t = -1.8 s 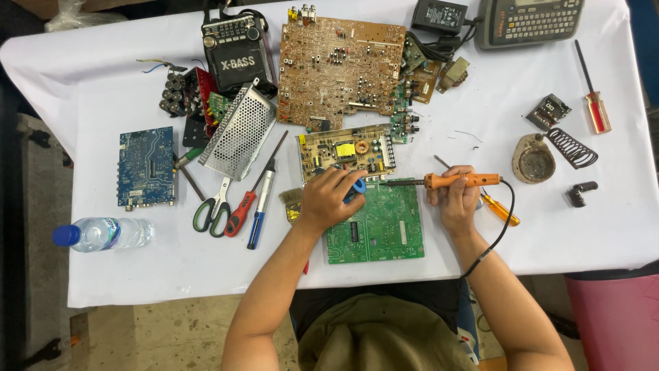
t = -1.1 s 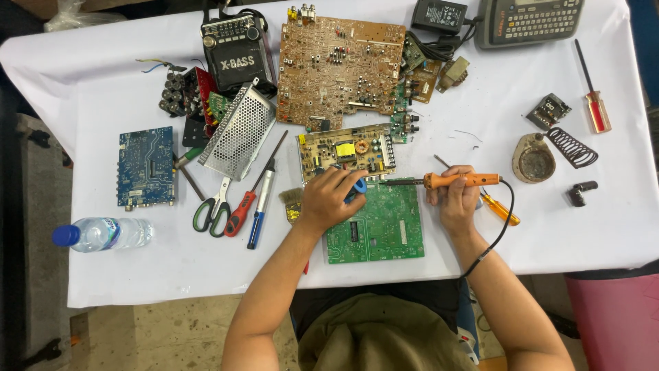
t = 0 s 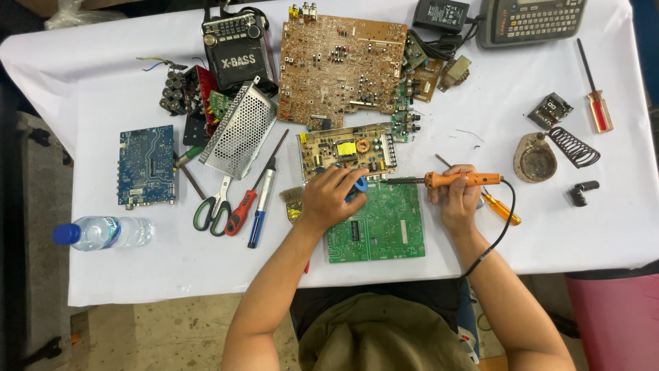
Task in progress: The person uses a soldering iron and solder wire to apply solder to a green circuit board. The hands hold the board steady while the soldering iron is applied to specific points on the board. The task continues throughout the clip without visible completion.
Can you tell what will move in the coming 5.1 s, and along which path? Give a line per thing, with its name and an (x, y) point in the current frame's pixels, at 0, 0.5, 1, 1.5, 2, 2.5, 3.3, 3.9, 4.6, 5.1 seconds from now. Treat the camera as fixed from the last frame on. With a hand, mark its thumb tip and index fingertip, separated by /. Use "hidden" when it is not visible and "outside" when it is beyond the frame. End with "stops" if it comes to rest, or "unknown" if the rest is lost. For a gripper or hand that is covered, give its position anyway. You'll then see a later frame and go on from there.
orange soldering iron: (447, 179) (447, 180) (451, 177) (507, 137) (421, 151) (432, 159) (431, 155) stops
blue solder wire spool: (357, 185) (357, 186) (343, 182) (337, 182) (339, 183) (349, 190) stops
left hand: (362, 185)/(368, 171) (361, 185)/(367, 170) (352, 180)/(352, 165) (347, 180)/(344, 168) (350, 181)/(350, 169) (358, 192)/(362, 179) stops
right hand: (467, 180)/(445, 175) (469, 180)/(446, 175) (476, 177)/(453, 171) (541, 153)/(508, 126) (437, 152)/(418, 144) (463, 143)/(429, 155) (459, 134)/(429, 151) (454, 135)/(425, 153) stops

